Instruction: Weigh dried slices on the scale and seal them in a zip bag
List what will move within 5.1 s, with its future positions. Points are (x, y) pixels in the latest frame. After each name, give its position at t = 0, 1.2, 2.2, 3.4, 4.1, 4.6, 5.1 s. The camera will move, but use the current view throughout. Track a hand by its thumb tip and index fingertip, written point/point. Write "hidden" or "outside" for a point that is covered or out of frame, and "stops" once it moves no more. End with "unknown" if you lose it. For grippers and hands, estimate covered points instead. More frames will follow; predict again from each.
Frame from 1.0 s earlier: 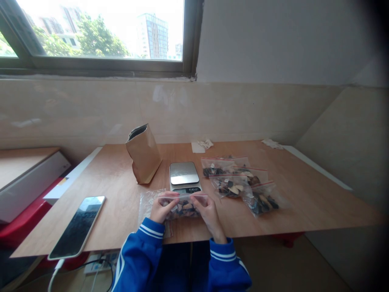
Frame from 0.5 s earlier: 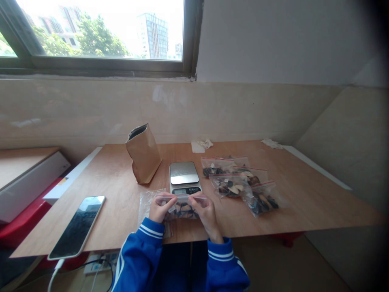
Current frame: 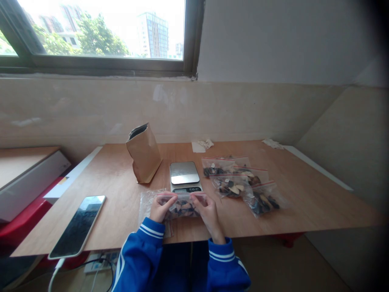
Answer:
left hand: (178, 197)/(177, 197) (178, 198)/(177, 198) (178, 199)/(178, 200) (180, 201)/(179, 201) (178, 200)/(176, 201) (172, 195)/(174, 198) (159, 190)/(178, 197)
right hand: (193, 197)/(191, 195) (193, 195)/(192, 195) (190, 198)/(189, 199) (182, 200)/(181, 201) (184, 199)/(182, 201) (190, 196)/(179, 196) (211, 189)/(195, 196)

